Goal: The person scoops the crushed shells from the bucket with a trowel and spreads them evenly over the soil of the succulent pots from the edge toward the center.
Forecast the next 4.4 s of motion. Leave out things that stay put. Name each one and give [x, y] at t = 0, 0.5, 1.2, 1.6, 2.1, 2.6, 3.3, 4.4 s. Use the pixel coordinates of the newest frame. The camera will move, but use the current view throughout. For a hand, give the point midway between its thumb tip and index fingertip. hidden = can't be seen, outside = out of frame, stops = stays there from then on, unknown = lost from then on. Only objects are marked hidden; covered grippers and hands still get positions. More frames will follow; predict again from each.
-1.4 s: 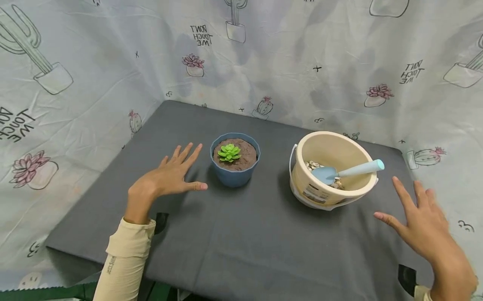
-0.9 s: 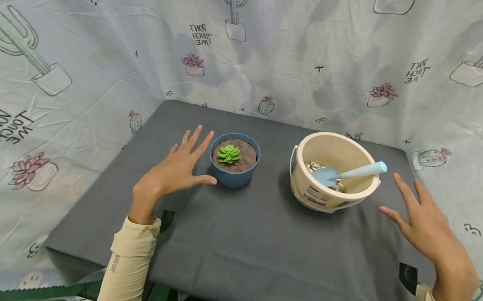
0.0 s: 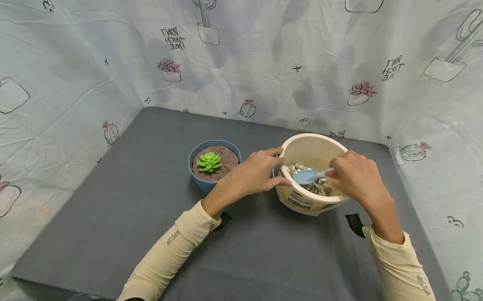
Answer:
light blue trowel: [322, 175] [320, 172] [336, 168] [345, 163] [285, 155] [228, 153] [221, 141] [338, 162]
left hand: [289, 175] [289, 172] [286, 172] [276, 171] [198, 160] [194, 159] [194, 159] [277, 175]
right hand: [330, 176] [327, 170] [355, 168] [367, 168] [302, 155] [234, 149] [226, 140] [346, 160]

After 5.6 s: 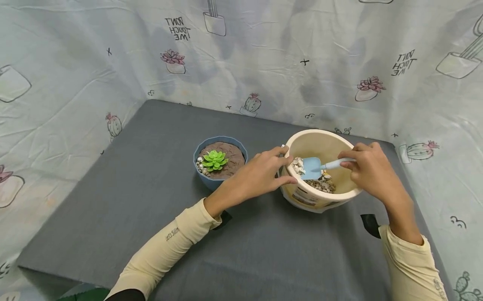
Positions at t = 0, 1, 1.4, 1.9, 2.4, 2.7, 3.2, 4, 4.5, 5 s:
light blue trowel: [328, 166] [356, 154] [304, 153] [234, 154] [228, 151] [248, 142] [350, 148] [329, 159] [327, 162] [338, 160]
left hand: [295, 171] [269, 163] [204, 140] [204, 160] [202, 158] [206, 159] [210, 161] [292, 172] stops
right hand: [341, 161] [380, 155] [325, 149] [248, 150] [242, 147] [268, 138] [375, 141] [341, 155] [340, 157] [360, 154]

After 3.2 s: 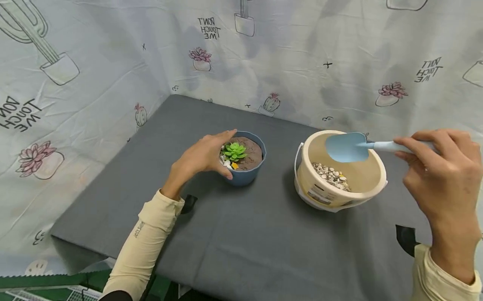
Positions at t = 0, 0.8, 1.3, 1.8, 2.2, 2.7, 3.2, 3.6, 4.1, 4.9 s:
light blue trowel: [374, 145] [349, 158] [347, 161] [359, 160] [381, 158] [329, 146] [270, 149] [261, 148] [262, 142] [372, 143]
left hand: [233, 154] [313, 168] [314, 169] [310, 168] [295, 162] [234, 155] [231, 151] [226, 146] [230, 150] [229, 145]
right hand: [401, 139] [361, 156] [360, 157] [381, 155] [407, 155] [354, 142] [286, 144] [273, 145] [276, 141] [396, 142]

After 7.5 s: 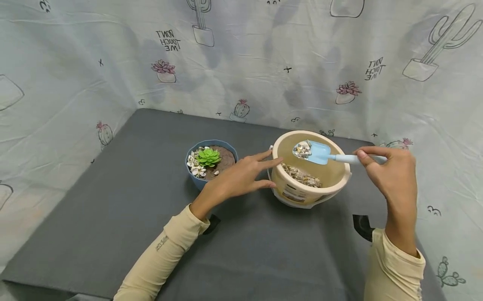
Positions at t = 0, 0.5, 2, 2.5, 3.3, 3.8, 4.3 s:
light blue trowel: [335, 157] [294, 156] [227, 150] [271, 138] [321, 154] [313, 163] [307, 164]
left hand: [277, 173] [223, 149] [196, 162] [200, 160] [226, 145] [281, 170] [285, 173]
right hand: [358, 151] [316, 147] [238, 152] [289, 138] [327, 153] [321, 159] [318, 156]

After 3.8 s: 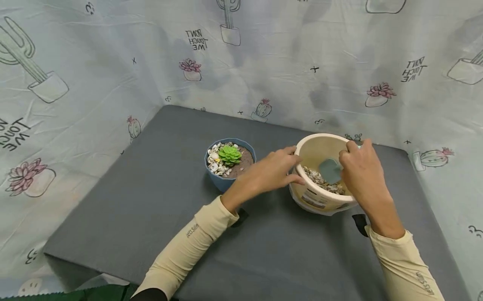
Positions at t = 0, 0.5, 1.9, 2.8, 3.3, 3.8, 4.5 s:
light blue trowel: [339, 168] [332, 168] [350, 165] [300, 154] [248, 154] [244, 151] [262, 144]
left hand: [304, 173] [308, 177] [303, 172] [215, 158] [215, 156] stops
right hand: [348, 163] [344, 160] [375, 158] [323, 147] [261, 147] [254, 147] [276, 141]

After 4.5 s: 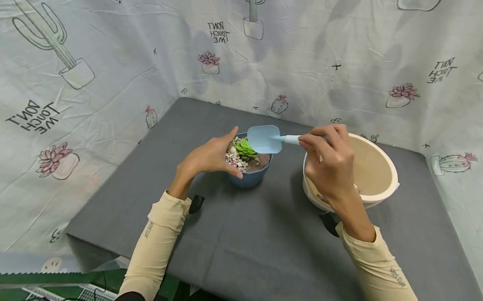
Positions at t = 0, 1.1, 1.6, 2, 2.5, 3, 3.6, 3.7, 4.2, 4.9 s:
light blue trowel: [287, 139] [376, 155] [360, 165] [359, 167] [354, 167] [373, 164] [388, 153] [377, 152] [291, 149] [271, 145]
left hand: [238, 150] [241, 145] [312, 164] [322, 173] [323, 174] [322, 171] [287, 153] [270, 148] [237, 154] [236, 151]
right hand: [301, 137] [394, 151] [366, 159] [366, 163] [365, 161] [395, 158] [417, 153] [407, 149] [308, 144] [279, 143]

